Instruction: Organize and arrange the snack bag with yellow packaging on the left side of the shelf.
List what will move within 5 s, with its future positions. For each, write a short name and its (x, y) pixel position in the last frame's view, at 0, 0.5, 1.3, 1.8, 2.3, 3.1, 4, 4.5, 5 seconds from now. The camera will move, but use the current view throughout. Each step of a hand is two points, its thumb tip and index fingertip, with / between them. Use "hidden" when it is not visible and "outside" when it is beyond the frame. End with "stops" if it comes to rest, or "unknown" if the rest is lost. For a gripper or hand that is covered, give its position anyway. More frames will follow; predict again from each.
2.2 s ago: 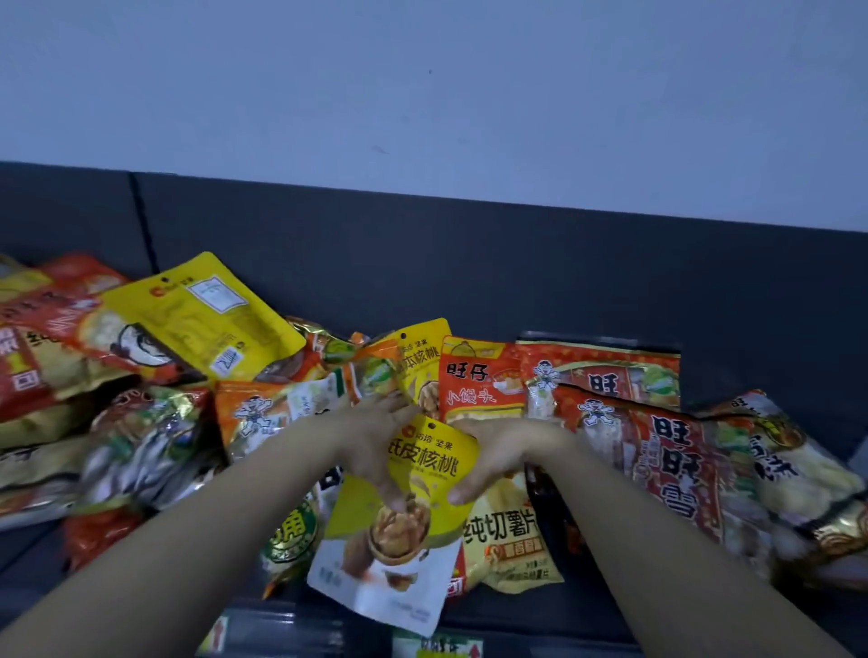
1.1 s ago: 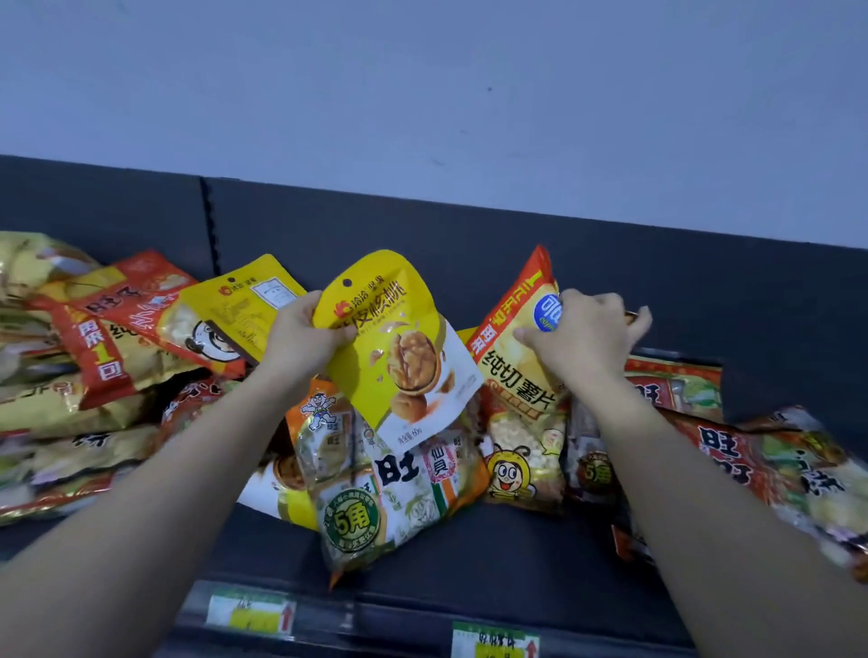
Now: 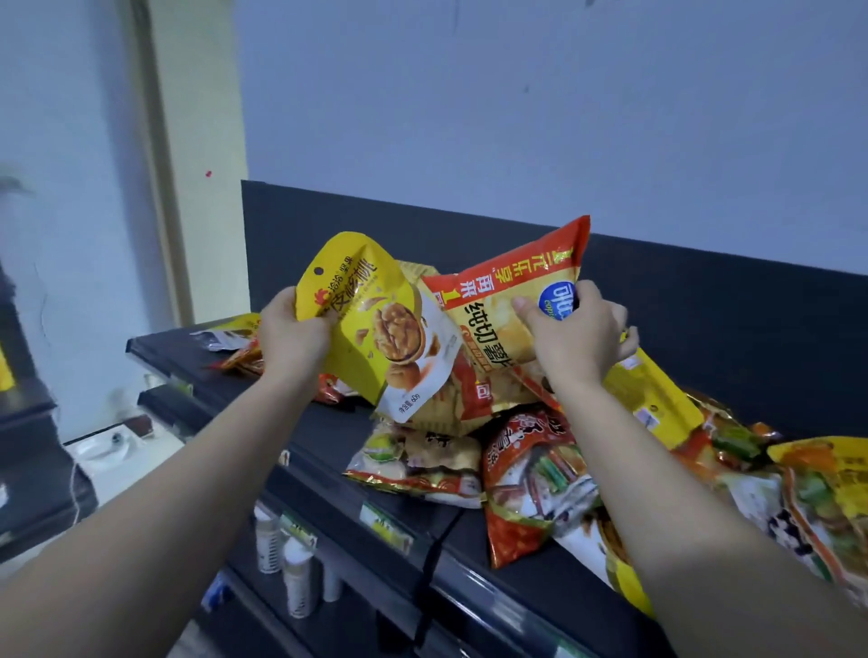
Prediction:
yellow and white walnut pouch: (380, 326) (281, 296) (213, 271) (199, 309) (217, 322) (214, 331) (197, 329) stops
yellow and red potato chip bag: (505, 319) (373, 305) (304, 331) (297, 329) (304, 332) (291, 337) (300, 354) (298, 334) (296, 338)
red snow rice cracker bag: hidden hidden (270, 367) (270, 367) (270, 367) (270, 367) (294, 356) (287, 323) (259, 296)
left hand: (334, 314)/(330, 299) (247, 294)/(250, 281) (189, 278)/(180, 273) (199, 319)/(188, 318) (228, 337)/(183, 354) (224, 378)/(217, 363) (291, 357)/(294, 358) (292, 325)/(295, 327) (237, 270)/(237, 275)
right hand: (518, 292)/(559, 309) (387, 292)/(422, 292) (308, 308)/(338, 304) (306, 308)/(330, 307) (316, 313)/(340, 313) (305, 319)/(327, 318) (312, 337)/(331, 334) (313, 316)/(333, 313) (312, 318)/(335, 318)

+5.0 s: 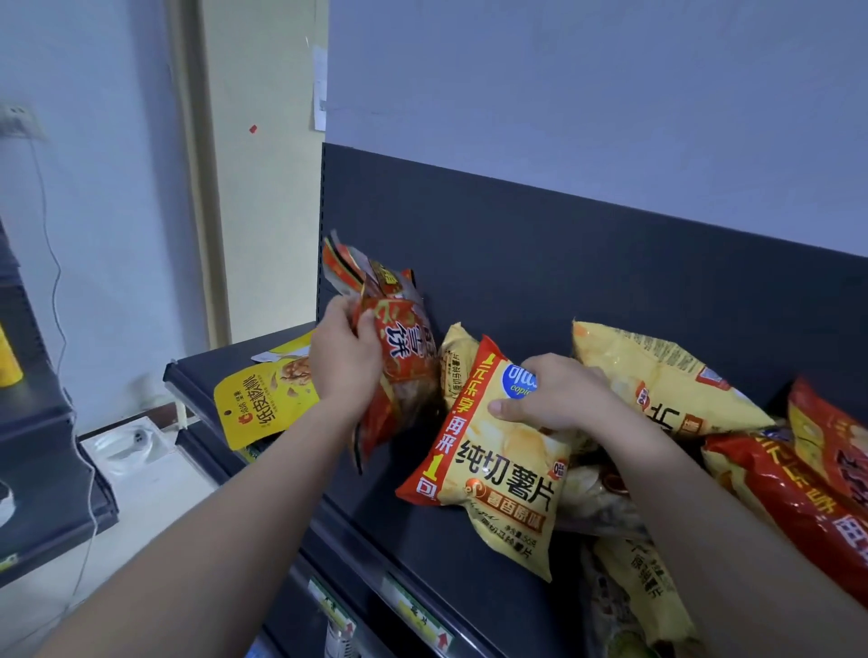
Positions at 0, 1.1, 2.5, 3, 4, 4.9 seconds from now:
yellow and red potato chip bag: (495, 459) (435, 464) (449, 466) stops
red snow rice cracker bag: (391, 346) (405, 298) (838, 334) (843, 336) outside outside
white and gold big snow cracker bag: (597, 502) (597, 502) (656, 497) (636, 457) (566, 404) outside
left hand: (363, 305)/(358, 308) (345, 265)/(342, 289) (616, 512)/(618, 452) (616, 455)/(621, 419) (527, 374)/(523, 366) outside/(781, 289)
right hand: (485, 396)/(518, 394) (455, 374)/(476, 366) outside outside outside outside

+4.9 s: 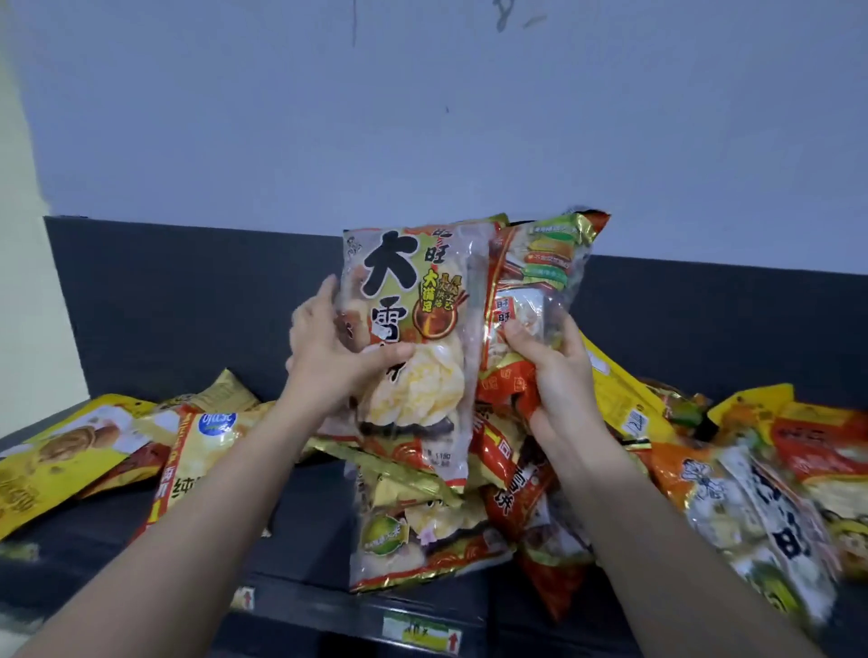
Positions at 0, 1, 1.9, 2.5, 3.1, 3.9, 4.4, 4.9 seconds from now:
red snow rice cracker bag: (532, 305) outside outside outside outside outside outside outside
white and gold big snow cracker bag: (407, 346) (791, 388) outside outside outside outside outside outside
left hand: (415, 346)/(344, 273) (799, 389)/(748, 373) outside outside outside outside outside outside
right hand: (495, 328)/(529, 296) outside outside outside outside unknown

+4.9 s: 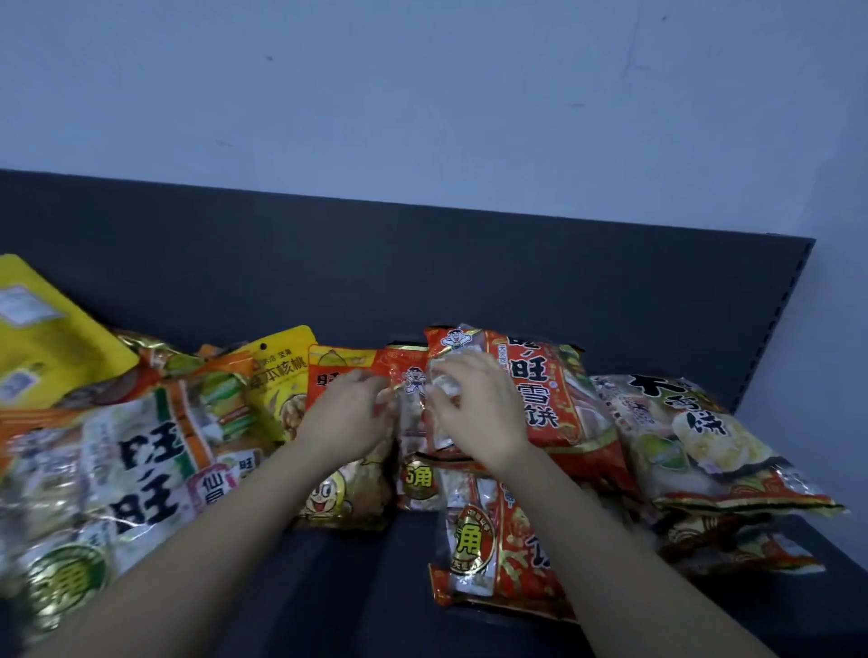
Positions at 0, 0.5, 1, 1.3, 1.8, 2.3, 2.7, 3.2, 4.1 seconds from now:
red mini bun pouch with bee cartoon: (346, 441) (346, 429) (312, 389) (285, 344) (294, 325) (313, 255) (289, 290) (295, 314) (226, 282)
orange and white senbei cracker bag: (136, 482) (136, 482) (136, 482) (136, 482) (123, 500) (285, 497) (292, 514) stops
yellow herbal walnut pouch: (278, 380) (278, 380) (278, 380) (278, 380) (278, 380) (278, 380) (277, 390) (270, 392) (136, 307)
left hand: (398, 400)/(390, 377) (336, 459)/(322, 431) (309, 416)/(302, 399) (265, 390)/(257, 372) (168, 400)/(157, 416) (275, 419)/(271, 436) (220, 389)/(224, 343) (241, 390)/(225, 354) (69, 284)/(73, 282)
right hand: (427, 382)/(430, 363) (353, 462)/(367, 449) (330, 417)/(379, 382) (298, 402)/(322, 386) (292, 374)/(329, 369) (308, 323)/(346, 324) (277, 352)/(328, 348) (299, 373)/(323, 372) (233, 349)/(259, 333)

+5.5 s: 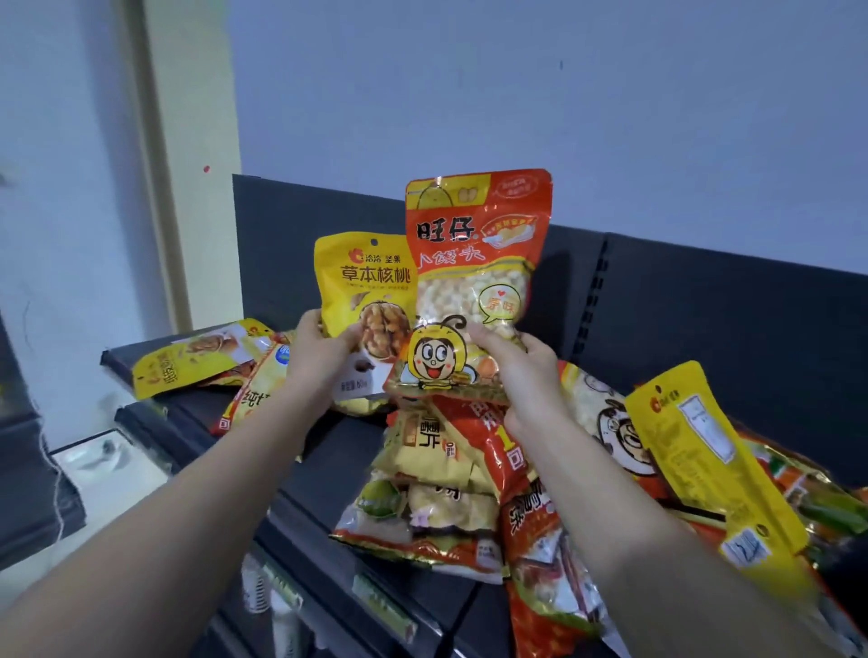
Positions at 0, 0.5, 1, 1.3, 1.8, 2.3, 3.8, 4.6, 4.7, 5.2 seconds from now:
red mini bun pouch with bee cartoon: (471, 285) (336, 303) (321, 345) (319, 345) (316, 415) stops
yellow herbal walnut pouch: (366, 315) (290, 338) (297, 361) (292, 359) (276, 374) stops
red mini bun pouch with panda cartoon: (610, 423) (610, 423) (610, 423) (610, 423) (610, 423) (610, 423) (624, 351) (316, 249) (307, 276) (305, 345)
yellow and white walnut pouch: (712, 461) (712, 461) (712, 461) (712, 461) (712, 461) (712, 461) (760, 389) (421, 277) (403, 291) (393, 357)
left hand: (361, 317)/(347, 321) (287, 334)/(261, 321) (306, 367)/(287, 343) (305, 369)/(284, 335) (360, 349)/(352, 312) (444, 343)/(445, 327) (573, 305)/(583, 304) (304, 222)/(302, 215) (292, 232)/(294, 231) (315, 360)/(297, 325)
right hand: (462, 316)/(492, 323) (377, 322)/(406, 310) (343, 398)/(380, 372) (336, 393)/(389, 364) (377, 335)/(422, 290) (464, 357)/(518, 342) (738, 344)/(736, 297) (425, 237)/(435, 213) (408, 254)/(419, 232) (392, 320)/(397, 317)

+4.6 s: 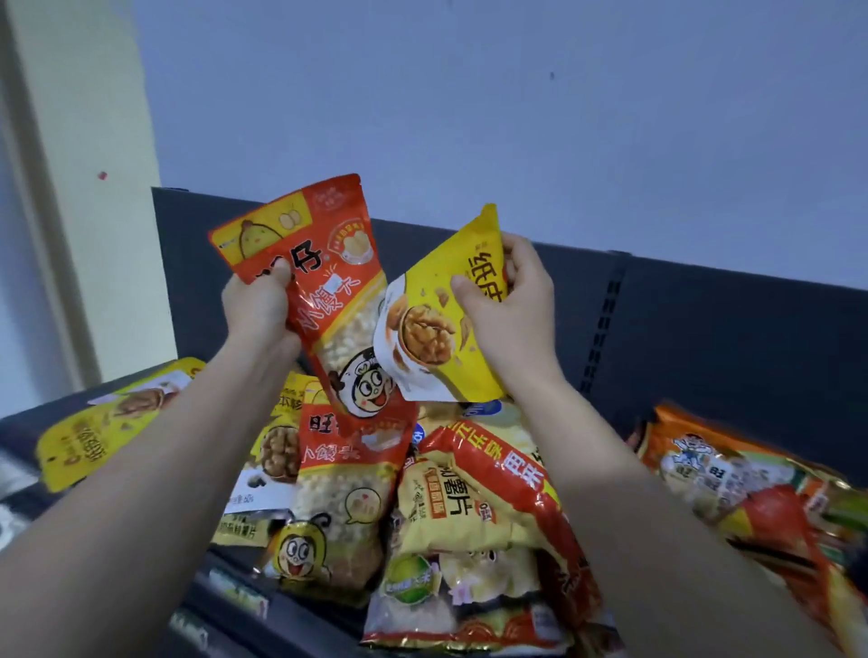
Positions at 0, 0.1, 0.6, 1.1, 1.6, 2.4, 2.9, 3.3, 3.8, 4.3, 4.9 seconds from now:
red mini bun pouch with panda cartoon: (323, 298) (308, 330) (296, 405) (282, 395) (279, 386) (295, 406) hidden hidden hidden hidden hidden
yellow and white walnut pouch: (445, 319) (417, 333) (392, 400) (388, 407) (391, 415) (393, 392) (393, 392) (393, 392) (393, 392) hidden hidden
orange and white senbei cracker bag: (732, 468) (732, 468) (732, 468) (732, 468) (732, 468) (791, 498) outside outside outside outside outside
red mini bun pouch with panda cartoon: (793, 549) (793, 549) (793, 549) (793, 549) (793, 549) (793, 549) (793, 549) (793, 549) outside outside outside
left hand: (289, 258)/(287, 251) (269, 269)/(272, 268) (300, 415)/(269, 373) (297, 398)/(286, 375) (312, 398)/(293, 370) (580, 391)/(565, 362) (705, 481)/(681, 394) (720, 462)/(676, 371) (850, 477)/(765, 459) (806, 489)/(813, 501) (842, 472)/(855, 488)
right hand: (457, 277)/(472, 249) (429, 293)/(443, 268) (396, 362)/(400, 357) (405, 378)/(428, 338) (403, 398)/(417, 364) (663, 434)/(679, 408) (817, 513)/(819, 470) (833, 499)/(833, 503) outside outside outside

